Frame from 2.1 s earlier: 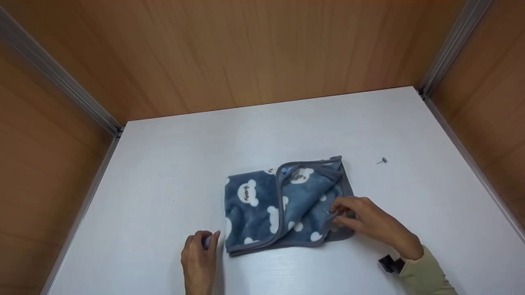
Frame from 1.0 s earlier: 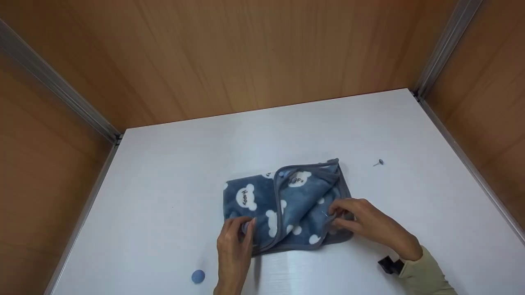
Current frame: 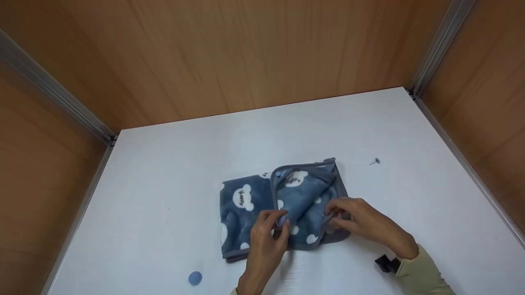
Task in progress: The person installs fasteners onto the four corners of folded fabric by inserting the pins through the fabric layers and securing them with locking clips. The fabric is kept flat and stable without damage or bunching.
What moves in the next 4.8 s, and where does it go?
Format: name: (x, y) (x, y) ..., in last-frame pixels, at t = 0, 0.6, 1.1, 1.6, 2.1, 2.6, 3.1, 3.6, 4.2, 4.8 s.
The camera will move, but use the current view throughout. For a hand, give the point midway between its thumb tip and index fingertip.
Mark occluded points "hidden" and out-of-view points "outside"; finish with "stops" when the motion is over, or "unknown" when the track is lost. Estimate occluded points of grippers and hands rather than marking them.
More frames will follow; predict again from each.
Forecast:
round blue locking clip: (283, 220) (298, 218) (303, 216) (309, 215) (311, 216) (312, 217) (315, 213) (318, 210) (311, 195) (294, 178)
fastener pin with blue head: (326, 216) (326, 216) (326, 216) (326, 217) hidden hidden hidden hidden (315, 199) (297, 183)
left hand: (285, 217) (300, 213) (305, 213) (309, 214) (311, 213) (312, 213) (317, 214) (309, 214) (301, 208) (283, 194)
right hand: (324, 219) (323, 218) (323, 218) (324, 219) (324, 219) (323, 221) (320, 220) (323, 215) (317, 199) (298, 183)

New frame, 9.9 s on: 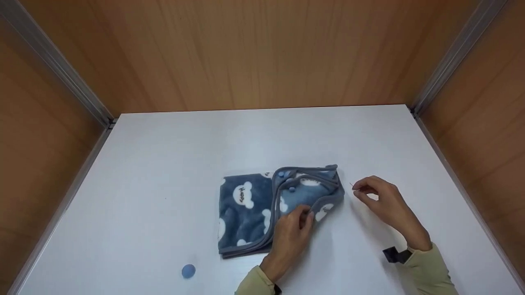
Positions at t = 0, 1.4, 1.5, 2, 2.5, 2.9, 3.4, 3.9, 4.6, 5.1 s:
fastener pin with blue head: (354, 187) (334, 209) (334, 210) (331, 210) (327, 210) stops
left hand: (309, 212) (309, 208) (310, 208) (313, 211) (314, 213) (315, 216) (299, 216) (277, 216) (244, 222) (215, 229)
right hand: (351, 193) (328, 210) (328, 208) (325, 208) (323, 213) stops

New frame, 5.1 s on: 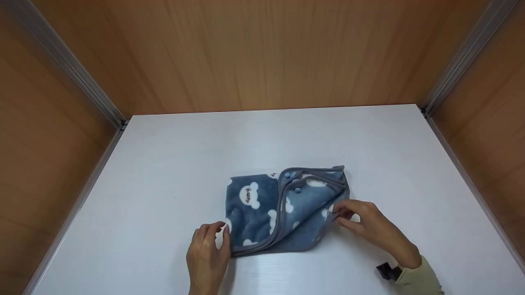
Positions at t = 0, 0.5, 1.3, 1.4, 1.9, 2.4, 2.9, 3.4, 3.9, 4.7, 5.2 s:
round blue locking clip: hidden hidden hidden hidden (209, 243) (226, 229) (244, 219) (266, 211) (290, 209) (311, 209) (320, 212)
left hand: (221, 228) (204, 237) (204, 253) (205, 253) (210, 239) (230, 224) (246, 216) (268, 209) (292, 206) (312, 206) (317, 207)

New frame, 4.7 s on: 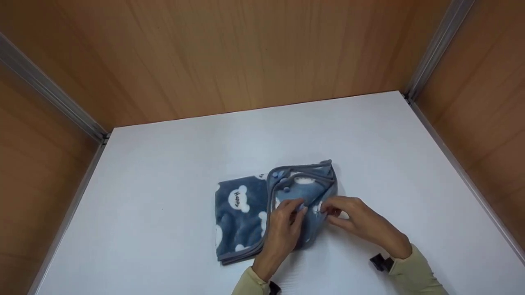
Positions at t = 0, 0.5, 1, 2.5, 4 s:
round blue locking clip: (300, 208) (310, 210) (315, 212) (336, 233) (334, 234)
left hand: (301, 204) (306, 205) (313, 210) (332, 233) (268, 190)
right hand: (319, 216) (318, 217) (318, 218) (340, 231) (309, 173)

